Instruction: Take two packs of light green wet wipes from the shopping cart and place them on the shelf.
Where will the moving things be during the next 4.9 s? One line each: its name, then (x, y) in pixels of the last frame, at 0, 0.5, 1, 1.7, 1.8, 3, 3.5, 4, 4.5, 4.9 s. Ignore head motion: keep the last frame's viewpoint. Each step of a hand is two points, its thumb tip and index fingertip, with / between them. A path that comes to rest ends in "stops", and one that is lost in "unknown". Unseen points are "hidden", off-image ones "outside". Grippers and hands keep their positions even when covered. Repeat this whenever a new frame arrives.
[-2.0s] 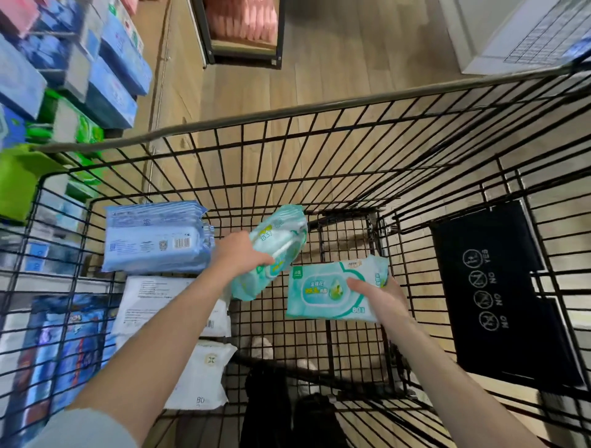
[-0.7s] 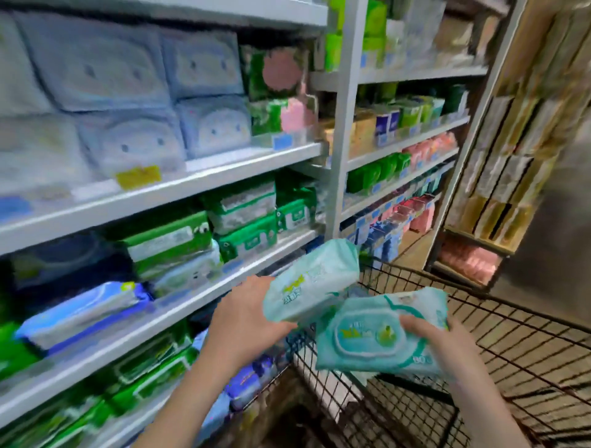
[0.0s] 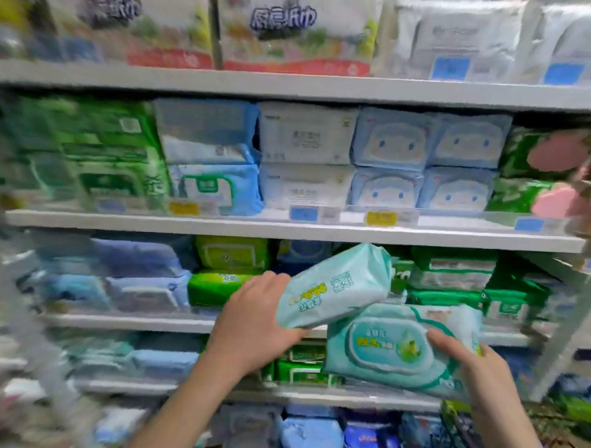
light green wet wipes pack: (402, 346) (282, 327) (49, 256) outside outside (5, 155) (7, 156) (19, 162) (5, 169) outside
light green wet wipes pack: (334, 286) (191, 286) outside outside outside outside outside outside outside outside
left hand: (309, 333)/(291, 295) (170, 346)/(141, 301) outside outside outside outside outside outside outside outside
right hand: (423, 333)/(430, 332) (308, 307)/(312, 305) (62, 241)/(93, 232) outside outside (13, 168)/(8, 109) (23, 179)/(11, 115) outside/(24, 129) outside/(3, 139) outside

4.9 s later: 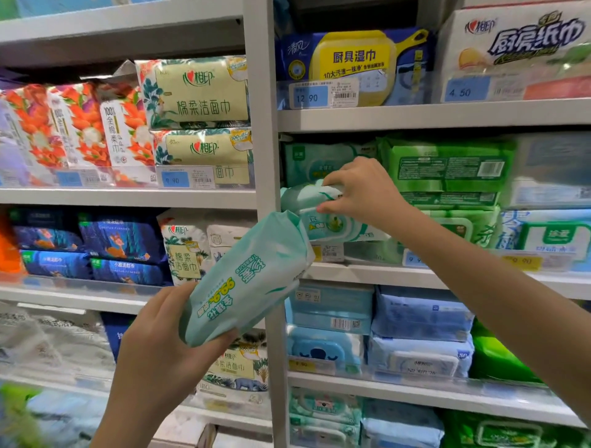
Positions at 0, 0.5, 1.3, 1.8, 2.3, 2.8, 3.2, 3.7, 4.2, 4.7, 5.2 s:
light green wet wipes pack: (328, 216) (325, 215) (333, 207) (337, 202) (336, 206) (322, 204) (320, 201) (340, 229) (331, 220) stops
light green wet wipes pack: (248, 277) (248, 287) (273, 278) (289, 272) (298, 265) (315, 256) (306, 253) (279, 248) (262, 252) (255, 249) (253, 246)
left hand: (236, 334)/(212, 291) (233, 345)/(211, 298) (261, 334)/(234, 288) (272, 329)/(246, 283) (282, 316)/(257, 273) (299, 303)/(274, 261) (290, 300)/(271, 257) (264, 300)/(242, 252) (248, 304)/(227, 252) (241, 300)/(222, 251) (237, 298)/(220, 247)
right hand: (313, 206)/(322, 181) (316, 184)/(343, 192) (365, 230)/(367, 203) (371, 232)/(378, 237) (364, 260)/(378, 240) (371, 261)/(368, 234) (364, 242)/(362, 216) (331, 225)/(334, 187) (325, 233)/(334, 191) (322, 239)/(328, 189) (325, 241)/(325, 192)

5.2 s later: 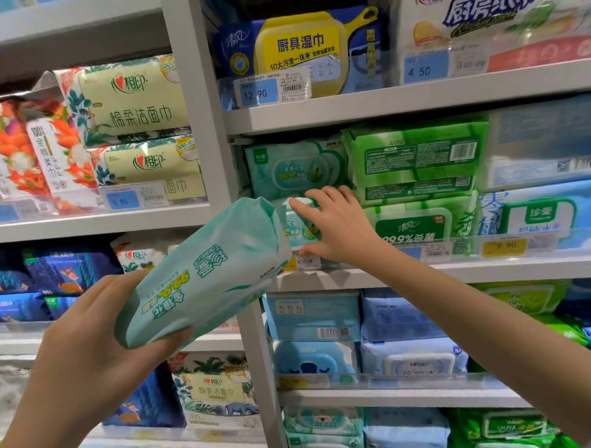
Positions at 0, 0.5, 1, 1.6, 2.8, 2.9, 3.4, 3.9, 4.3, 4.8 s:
light green wet wipes pack: (300, 226) (298, 228) (297, 222) (302, 230) (335, 236) stops
light green wet wipes pack: (205, 270) (205, 269) (204, 270) (216, 267) (311, 179) (314, 176) (311, 177) (295, 177) (295, 170) (293, 171)
left hand: (187, 337)/(168, 275) (185, 334)/(164, 276) (184, 333)/(165, 274) (195, 331)/(170, 276) (281, 204)/(276, 187) (285, 215)/(273, 185) (270, 224)/(271, 164) (269, 214)/(255, 152) (300, 216)/(283, 146) (305, 212)/(286, 147)
right hand: (297, 248)/(292, 195) (296, 242)/(284, 193) (301, 234)/(288, 199) (311, 235)/(294, 214) (364, 176)/(375, 167) (364, 179)/(389, 165) (348, 195)/(375, 167) (318, 202)/(338, 175) (330, 195)/(352, 170) (358, 178)/(371, 142)

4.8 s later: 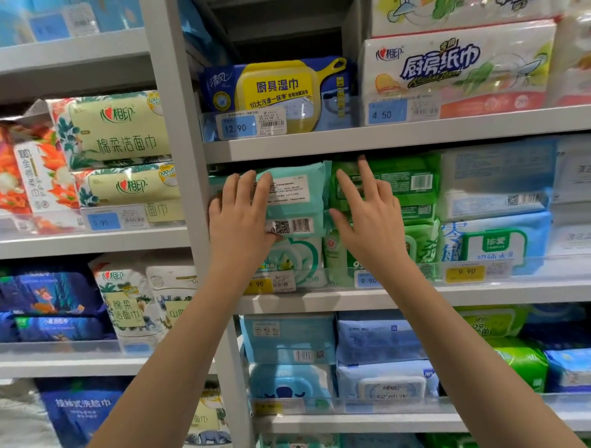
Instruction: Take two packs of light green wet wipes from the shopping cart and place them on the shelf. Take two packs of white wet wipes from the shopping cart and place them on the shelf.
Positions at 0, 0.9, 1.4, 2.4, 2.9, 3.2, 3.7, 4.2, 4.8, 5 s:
left hand: (281, 236)/(263, 176) (299, 232)/(305, 184) (299, 231)/(293, 184) (296, 247)/(282, 211) (301, 262)/(286, 240) (350, 292)/(344, 278) outside outside outside outside
right hand: (330, 206)/(342, 173) (347, 229)/(358, 191) (351, 230)/(354, 201) (316, 256)/(317, 217) (329, 272)/(326, 238) (391, 299)/(392, 280) outside unknown

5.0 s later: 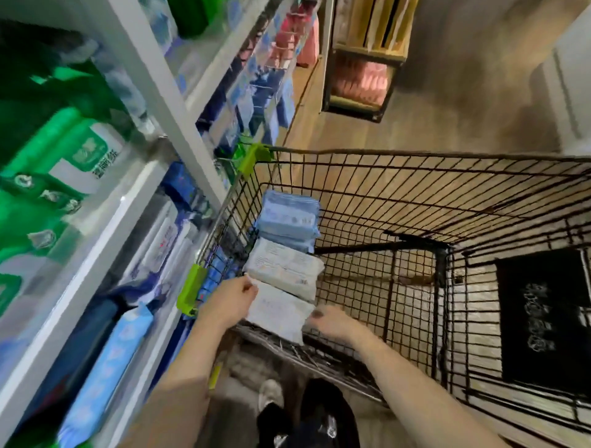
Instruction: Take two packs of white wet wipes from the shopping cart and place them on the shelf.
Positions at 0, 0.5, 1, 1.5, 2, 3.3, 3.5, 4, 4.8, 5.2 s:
white wet wipes pack: (277, 309) (274, 309) (273, 305) (271, 307) (345, 310) (360, 308) (354, 305) (360, 282) (310, 350) hidden
white wet wipes pack: (284, 267) (284, 267) (284, 267) (284, 267) (286, 262) (300, 270) (299, 266) (275, 267) outside hidden
left hand: (255, 284)/(250, 296) (248, 282)/(244, 281) (252, 287)/(246, 283) (254, 292)/(246, 289) (273, 268)/(261, 265) (299, 263)/(277, 258) (302, 258)/(275, 248) (276, 269)/(232, 253) unknown
right hand: (302, 321)/(310, 315) (281, 318)/(306, 316) (283, 310)/(291, 309) (281, 305)/(288, 296) (360, 296)/(365, 292) (368, 296)/(379, 298) (361, 290)/(383, 294) (371, 277)/(393, 267) (340, 438)/(356, 333) unknown

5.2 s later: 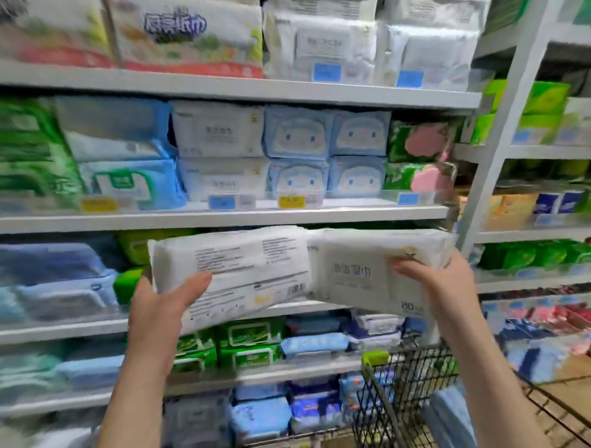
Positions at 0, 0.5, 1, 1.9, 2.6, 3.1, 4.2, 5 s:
white wet wipes pack: (377, 272) (238, 153) (228, 165) (227, 170) (227, 174) (221, 174) (227, 177) (218, 176)
white wet wipes pack: (231, 275) (106, 227) (113, 214) (131, 216) (130, 221) (134, 215) (132, 189) (175, 128)
left hand: (213, 275)/(190, 258) (81, 229)/(56, 208) (91, 223)/(59, 206) (106, 221)/(73, 204) (105, 225)/(80, 202) (118, 225)/(86, 202) (106, 194)/(83, 173) (150, 135)/(131, 123)
right hand: (393, 268)/(405, 242) (256, 158)/(271, 127) (249, 170)/(245, 149) (229, 187)/(236, 147) (226, 187)/(237, 158) (227, 185)/(234, 160) (204, 168)/(208, 157) (226, 137)/(219, 124)

